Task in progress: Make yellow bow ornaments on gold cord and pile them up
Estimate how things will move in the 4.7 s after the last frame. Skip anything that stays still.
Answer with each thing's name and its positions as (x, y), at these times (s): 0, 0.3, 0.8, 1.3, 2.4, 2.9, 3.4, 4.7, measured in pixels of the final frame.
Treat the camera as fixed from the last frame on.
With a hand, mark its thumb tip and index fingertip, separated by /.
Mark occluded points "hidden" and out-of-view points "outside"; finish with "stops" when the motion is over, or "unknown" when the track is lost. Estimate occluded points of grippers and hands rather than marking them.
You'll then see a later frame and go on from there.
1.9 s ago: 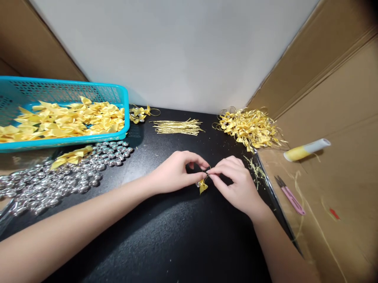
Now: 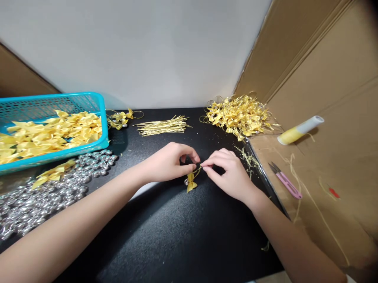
left hand: (192, 164)/(198, 163) (193, 179)/(194, 170) (189, 182)/(193, 173) (193, 172)/(193, 175) (196, 174)/(192, 176) (196, 175)/(191, 177) (195, 176)/(191, 178) (191, 178)/(189, 182)
right hand: (205, 166)/(202, 170) (208, 163)/(204, 168) (207, 163)/(203, 167) (207, 167)/(203, 171) (204, 168)/(206, 179) (197, 176)/(195, 173) (196, 174)/(196, 180) (202, 178)/(201, 181)

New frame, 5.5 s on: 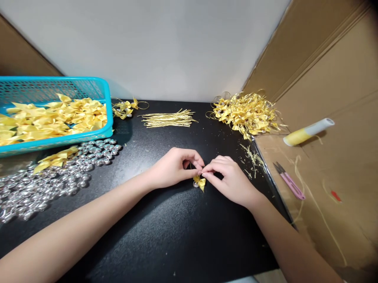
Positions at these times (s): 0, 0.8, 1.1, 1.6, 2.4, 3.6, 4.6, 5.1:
left hand: (202, 172)/(203, 170) (204, 174)/(206, 165) (201, 174)/(206, 165) (201, 176)/(204, 170) (197, 176)/(195, 174) stops
right hand: (203, 174)/(202, 178) (204, 172)/(204, 177) (205, 171)/(206, 177) (209, 167)/(209, 174) (209, 169)/(210, 176) (208, 175)/(207, 178) (203, 174)/(205, 181) (201, 174)/(202, 181)

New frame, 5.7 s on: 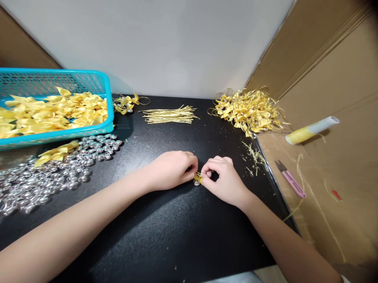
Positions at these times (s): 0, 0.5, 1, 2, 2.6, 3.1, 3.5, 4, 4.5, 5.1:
yellow bow ornament with silver bell and gold cord: (198, 178) (199, 179) (197, 175) (200, 180) (202, 180) (204, 184) (208, 188) (211, 185) (211, 184) (207, 182)
left hand: (194, 171)/(192, 175) (192, 170)/(190, 174) (195, 175)/(197, 174) (193, 174)/(202, 171) (198, 174)/(203, 167) (204, 173)/(198, 169) (206, 176)/(200, 172) (209, 176)/(203, 169) (209, 174)/(202, 166) (207, 172)/(201, 164)
right hand: (203, 175)/(205, 181) (205, 179)/(207, 182) (201, 179)/(205, 184) (202, 172)/(204, 177) (203, 169)/(206, 175) (206, 163)/(208, 169) (206, 163)/(206, 168) (207, 163)/(208, 167) (210, 164)/(211, 167) (209, 177)/(208, 179)

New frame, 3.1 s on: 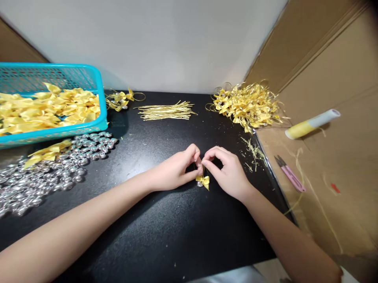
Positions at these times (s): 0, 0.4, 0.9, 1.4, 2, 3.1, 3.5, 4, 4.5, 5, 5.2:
yellow bow ornament with silver bell and gold cord: (203, 181) (206, 185) (210, 182) (209, 181) (206, 179) (207, 177) (208, 178) (208, 177) (208, 176) stops
left hand: (203, 170)/(196, 166) (204, 173)/(198, 169) (207, 173)/(201, 166) (208, 171)/(200, 163) (205, 169)/(199, 161) (207, 173)/(206, 172) (207, 174)/(205, 177) (203, 173)/(201, 175) stops
right hand: (204, 160)/(206, 166) (204, 160)/(204, 165) (206, 160)/(206, 164) (209, 161)/(210, 163) (207, 174)/(207, 176) (210, 172)/(212, 176) (209, 172)/(211, 176) (210, 172)/(211, 175) (207, 171)/(207, 172) (209, 169)/(210, 174) (211, 169)/(212, 173)

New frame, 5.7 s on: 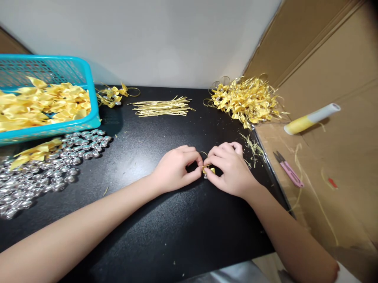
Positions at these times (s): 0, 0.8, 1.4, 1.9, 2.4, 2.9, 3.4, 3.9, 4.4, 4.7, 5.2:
left hand: (201, 168)/(200, 170) (197, 162)/(201, 162) (206, 162)/(202, 156) (203, 163)/(202, 161) (207, 168)/(205, 156) (209, 164)/(207, 151) (210, 165)/(207, 153) (210, 165)/(208, 154) (211, 166)/(209, 155) (212, 169)/(214, 157) (208, 166)/(209, 167)
right hand: (207, 166)/(207, 170) (211, 161)/(211, 167) (208, 159)/(210, 167) (206, 160)/(209, 168) (203, 162)/(207, 171) (208, 159)/(211, 167) (214, 155)/(221, 166) (218, 151)/(223, 163) (217, 150)/(222, 162) stops

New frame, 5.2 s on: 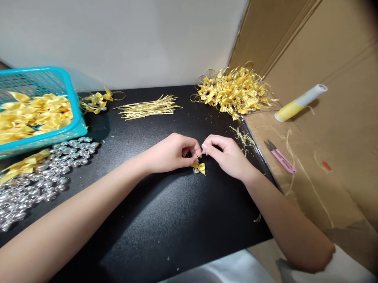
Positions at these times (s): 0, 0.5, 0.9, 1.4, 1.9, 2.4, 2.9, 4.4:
yellow bow ornament with silver bell and gold cord: (199, 167) (200, 169) (201, 173) (205, 182) (205, 181) (207, 182) (206, 185) (204, 183)
left hand: (196, 161)/(197, 162) (197, 162)/(194, 164) (197, 166)/(199, 168) (202, 175)/(205, 163) (200, 176)/(198, 164) (200, 176)/(194, 168) (201, 181)/(200, 171) (200, 164)/(196, 162)
right hand: (202, 145)/(207, 156) (203, 144)/(207, 155) (202, 144)/(207, 154) (208, 136)/(208, 146) (213, 133)/(214, 144) (213, 132)/(214, 143) (203, 135)/(205, 147) (276, 153)/(279, 160)

